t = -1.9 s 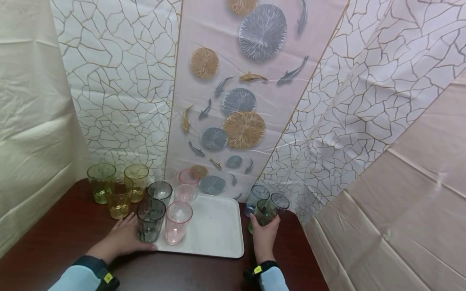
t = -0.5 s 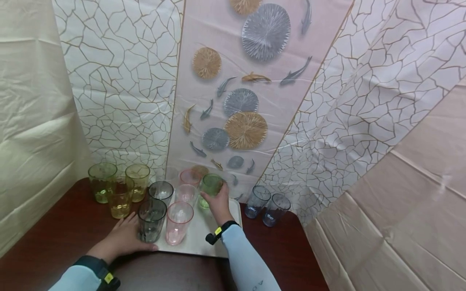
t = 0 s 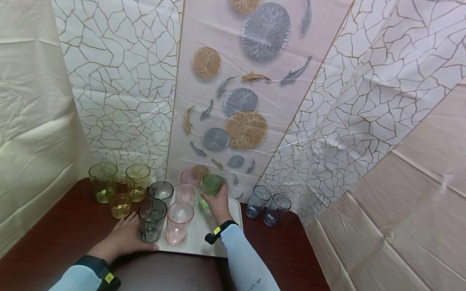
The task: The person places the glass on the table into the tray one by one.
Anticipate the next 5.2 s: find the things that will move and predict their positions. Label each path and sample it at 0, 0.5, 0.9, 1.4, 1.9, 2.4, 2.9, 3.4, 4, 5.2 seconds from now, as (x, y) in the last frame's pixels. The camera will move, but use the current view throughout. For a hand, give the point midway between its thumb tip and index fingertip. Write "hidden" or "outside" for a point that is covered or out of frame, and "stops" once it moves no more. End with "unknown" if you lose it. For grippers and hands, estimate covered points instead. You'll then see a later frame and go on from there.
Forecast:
blue translucent glass: (277, 209) (277, 209) (277, 209) (277, 208) (277, 211) (257, 214) (215, 208) (208, 208) stops
right hand: (217, 185) (234, 199) (277, 212) (286, 206) (286, 207) (263, 209) (222, 203) (214, 202) (216, 205) (266, 194)

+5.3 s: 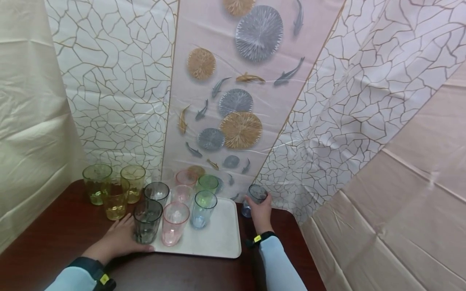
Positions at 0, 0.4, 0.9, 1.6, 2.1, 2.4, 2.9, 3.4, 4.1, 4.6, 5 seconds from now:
blue translucent glass: (253, 200) (243, 209) (211, 229) (200, 229) stops
yellow translucent glass: (115, 200) (115, 200) (115, 200) (115, 200) (115, 200) (115, 200) (115, 199) (110, 208) (166, 255) (181, 259) (217, 249)
right hand: (261, 193) (249, 202) (218, 221) (206, 221) (207, 222) (215, 229) (222, 243) (221, 249) (190, 256) (189, 258) (222, 244)

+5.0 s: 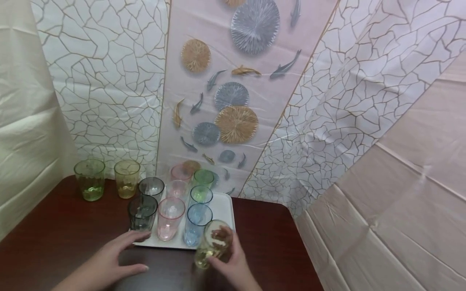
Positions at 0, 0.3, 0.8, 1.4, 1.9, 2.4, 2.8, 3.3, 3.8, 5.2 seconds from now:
yellow translucent glass: (213, 244) (232, 222) (227, 190) (223, 189) stops
green translucent glass: (91, 179) (91, 179) (91, 179) (91, 179) (91, 179) (91, 179) (91, 179) (91, 179) (92, 181) (141, 243)
left hand: (157, 248) (140, 247) (133, 243) (130, 243) (127, 243) (126, 242) (126, 240) (88, 185) (93, 174) (141, 234)
right hand: (218, 239) (237, 216) (233, 186) (229, 184) (229, 184) (236, 204) (226, 242) (219, 251) (221, 253) (202, 249)

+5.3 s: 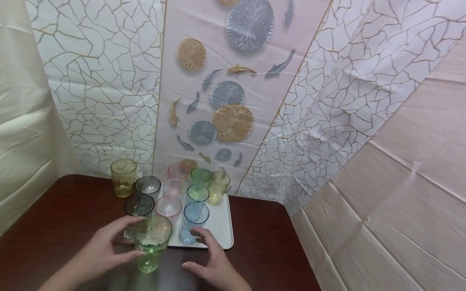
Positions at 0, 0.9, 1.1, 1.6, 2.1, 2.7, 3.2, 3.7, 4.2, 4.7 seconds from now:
green translucent glass: (151, 243) (198, 251) (218, 241) (226, 203) (220, 203) stops
left hand: (151, 235) (162, 245) (145, 246) (137, 247) (135, 247) (135, 245) (132, 239) (120, 217) (124, 173) (122, 174)
right hand: (194, 245) (207, 242) (225, 231) (234, 197) (227, 195) (226, 196) (232, 216) (221, 239) (218, 242) (218, 242)

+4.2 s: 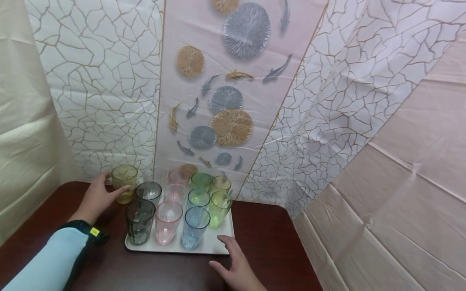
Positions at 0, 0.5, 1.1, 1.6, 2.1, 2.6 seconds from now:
yellow translucent glass: (125, 184) (121, 186) (97, 219) (143, 252) (186, 263) (188, 263)
left hand: (125, 178) (123, 180) (100, 213) (146, 245) (187, 259) (186, 258)
right hand: (219, 247) (219, 247) (223, 249) (209, 251) (195, 258) (194, 259)

